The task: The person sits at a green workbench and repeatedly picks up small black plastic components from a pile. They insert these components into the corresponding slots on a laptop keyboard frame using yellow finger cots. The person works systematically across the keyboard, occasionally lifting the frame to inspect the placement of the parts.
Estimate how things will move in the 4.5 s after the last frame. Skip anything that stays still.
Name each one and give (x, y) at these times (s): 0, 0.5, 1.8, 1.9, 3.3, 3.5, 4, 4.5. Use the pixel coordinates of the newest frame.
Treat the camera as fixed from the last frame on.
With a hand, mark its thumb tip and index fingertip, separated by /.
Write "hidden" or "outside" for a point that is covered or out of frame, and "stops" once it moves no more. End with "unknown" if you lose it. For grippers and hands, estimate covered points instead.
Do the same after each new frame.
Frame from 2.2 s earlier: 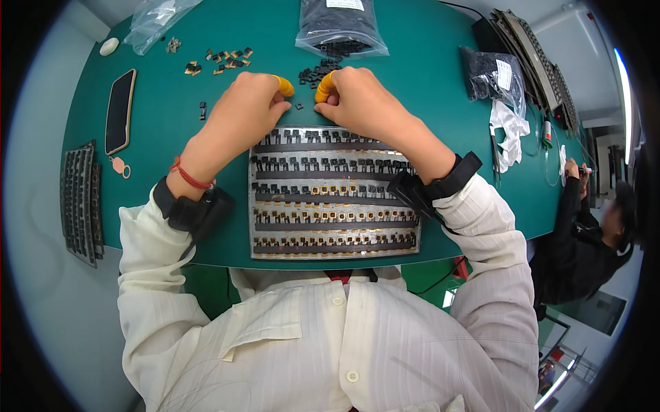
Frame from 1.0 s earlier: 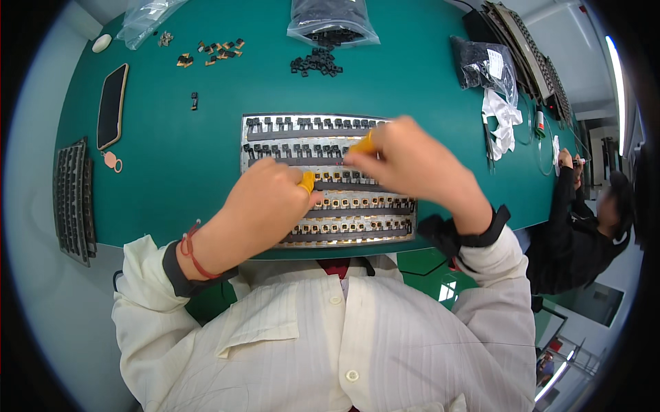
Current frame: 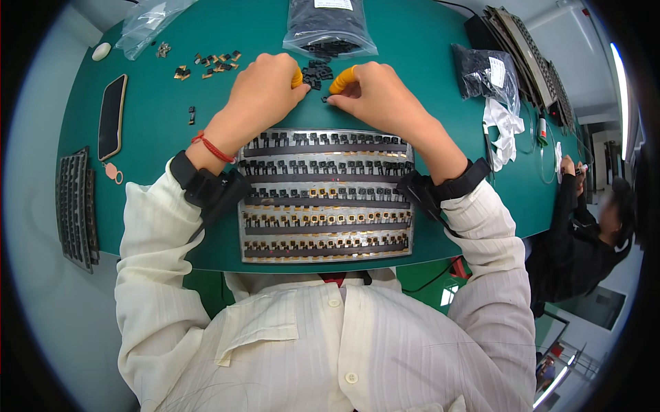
small black plastic cap: (325, 100) (326, 106) (326, 193) (326, 194) hidden hidden hidden hidden
small black plastic cap: hidden (299, 101) (318, 201) (317, 200) hidden hidden hidden hidden
small black plastic cap: hidden (319, 107) (319, 107) (319, 107) (319, 107) (323, 108) (330, 106) (342, 119)
left hand: (304, 86)/(287, 81) (294, 98)/(296, 87) (319, 222)/(296, 218) (318, 221)/(294, 218) (294, 108)/(292, 98) (296, 109)/(291, 100) (248, 199)/(244, 191) (258, 222)/(249, 218)
right hand: (335, 99)/(337, 90) (336, 98)/(335, 92) (335, 196)/(348, 193) (335, 197)/(349, 194) (342, 95)/(343, 88) (329, 108)/(334, 99) (340, 104)/(341, 93) (359, 116)/(364, 107)

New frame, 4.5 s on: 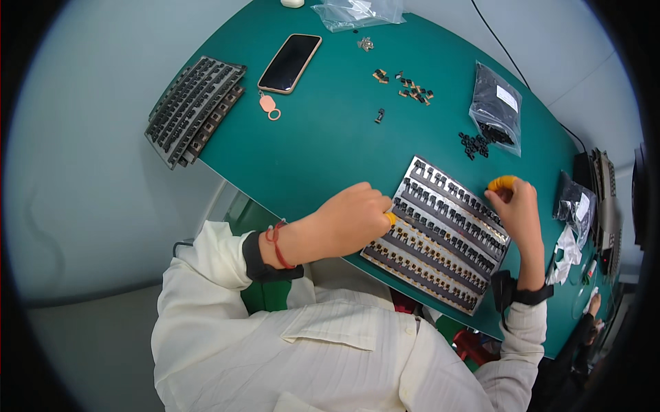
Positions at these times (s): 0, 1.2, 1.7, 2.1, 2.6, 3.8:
small black plastic cap: hidden hidden hidden hidden (447, 153) (405, 213)
small black plastic cap: hidden hidden hidden hidden (465, 173) (477, 189)
left hand: (385, 229)/(377, 223) (400, 185)/(402, 169) (455, 132)/(457, 129) (449, 153)/(452, 141) (441, 142)/(440, 133) (399, 214)/(400, 204)
right hand: (490, 194)/(496, 190) (472, 293)/(478, 302) (491, 284)/(498, 289) (507, 226)/(511, 222) (468, 180)/(474, 177) (482, 192)/(485, 185)

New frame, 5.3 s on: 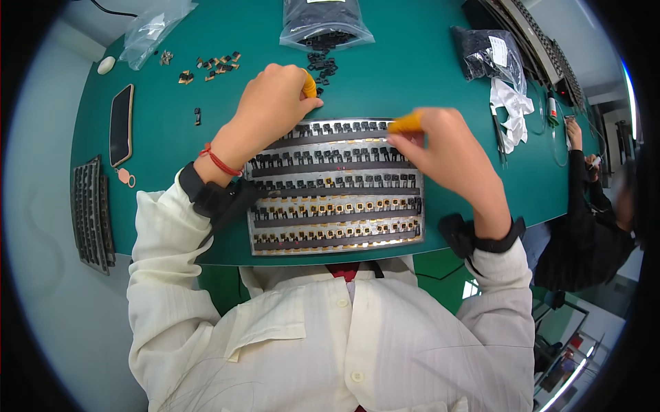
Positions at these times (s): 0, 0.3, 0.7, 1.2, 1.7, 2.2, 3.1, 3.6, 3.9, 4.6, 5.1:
small black plastic cap: hidden hidden hidden (281, 109) (269, 102) (267, 99) (277, 208) hidden hidden hidden hidden
small black plastic cap: hidden hidden hidden hidden (309, 102) (403, 175) (403, 212) hidden hidden hidden hidden
small black plastic cap: hidden hidden hidden hidden hidden hidden hidden hidden (309, 98) (397, 205) (394, 209)
left hand: (313, 100)/(302, 91) (293, 108)/(284, 104) (275, 97)/(269, 93) (278, 111)/(271, 102) (257, 99)/(252, 89) (266, 100)/(260, 95) (273, 214)/(266, 208) (273, 216)/(260, 206) (268, 115)/(263, 105) (292, 110)/(285, 100) (282, 212)/(275, 204)
right hand: (393, 138)/(399, 127) (324, 100)/(333, 92) (314, 96)/(324, 87) (327, 103)/(326, 91) (314, 104)/(319, 96) (408, 180)/(410, 168) (404, 220)/(426, 219) (318, 95)/(320, 82) (315, 99)/(316, 90) (402, 210)/(406, 200) (395, 221)/(420, 231)

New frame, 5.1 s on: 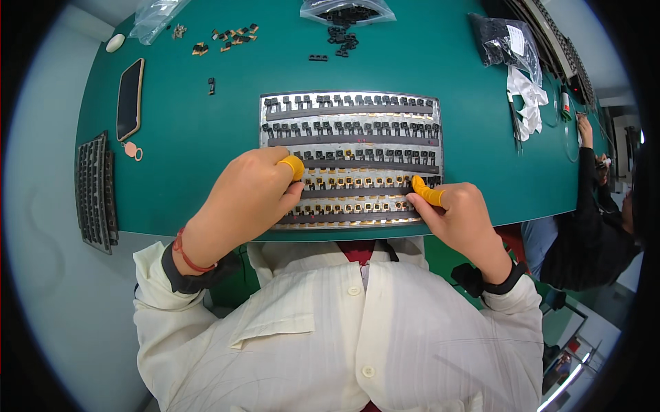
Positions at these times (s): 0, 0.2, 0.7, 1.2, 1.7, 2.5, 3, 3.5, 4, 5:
small black plastic cap: hidden hidden hidden (333, 72) (330, 72) (402, 185) hidden hidden hidden hidden
small black plastic cap: hidden hidden hidden hidden hidden hidden hidden hidden (348, 71) (396, 182)
left hand: (298, 186)/(291, 177) (301, 193)/(286, 190) (309, 195)/(284, 188) (311, 62)/(306, 53) (294, 71)/(295, 64) (301, 129)/(297, 121) (310, 197)/(298, 192) (312, 152)/(300, 139) (317, 63)/(312, 55) (321, 204)/(302, 199)
right hand: (413, 201)/(437, 212) (417, 179)/(437, 178) (335, 60)/(334, 49) (346, 72)/(347, 64) (334, 77)/(340, 69) (406, 193)/(419, 191) (398, 163)/(415, 156) (350, 63)/(352, 53) (355, 74)/(357, 62) (407, 186)/(410, 176)

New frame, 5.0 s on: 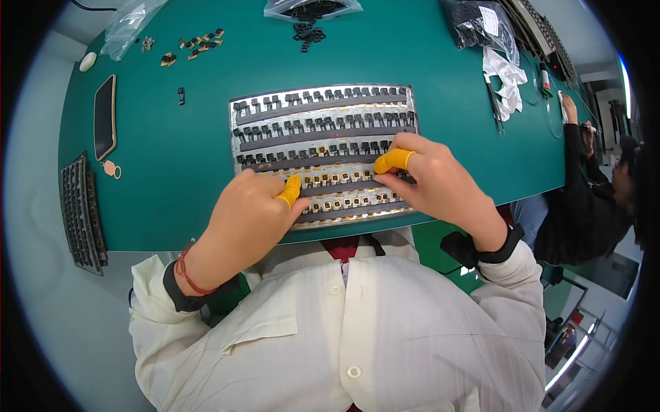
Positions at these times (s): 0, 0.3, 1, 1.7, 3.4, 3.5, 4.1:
small black plastic cap: hidden hidden hidden (311, 59) (360, 181) (359, 179) hidden
left hand: (300, 204)/(280, 201) (301, 204)/(275, 201) (301, 60)/(288, 54) (281, 73)/(273, 67) (323, 46)/(317, 29) (325, 43)/(320, 25) (300, 39)/(309, 31)
right hand: (385, 178)/(388, 167) (380, 181)/(390, 177) (364, 115)/(373, 110) (325, 53)/(327, 47) (368, 188)/(396, 188) (368, 184)/(396, 183) (362, 51)/(364, 47)

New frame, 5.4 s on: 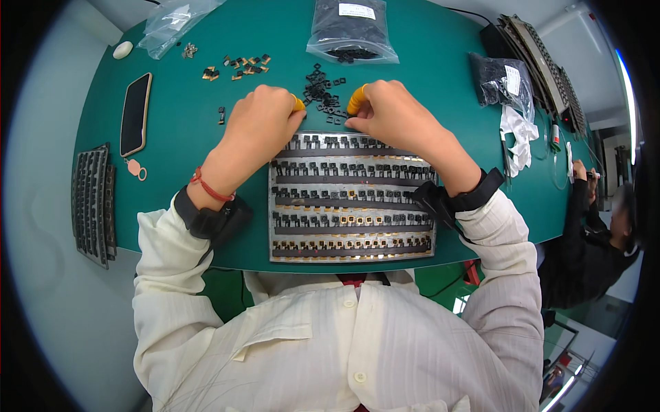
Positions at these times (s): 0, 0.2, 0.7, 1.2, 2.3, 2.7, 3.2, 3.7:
small black plastic cap: (306, 106) (301, 114) (302, 110) (340, 192) hidden hidden hidden hidden
small black plastic cap: (348, 117) (348, 118) (380, 156) (375, 220) hidden hidden hidden hidden
small black plastic cap: hidden hidden hidden hidden hidden (344, 119) (343, 118) (356, 196)
left hand: (295, 113)/(287, 108) (284, 112)/(279, 104) (299, 112)/(290, 107) (333, 196)/(329, 186) (317, 137)/(305, 126) (319, 119)/(310, 110) (313, 115)/(307, 107) (320, 119)/(312, 109)
right hand: (353, 123)/(357, 110) (353, 119)/(356, 110) (388, 157)/(391, 151) (381, 224)/(389, 223) (344, 119)/(348, 107) (357, 118)/(357, 110) (353, 116)/(353, 111) (367, 200)/(368, 192)

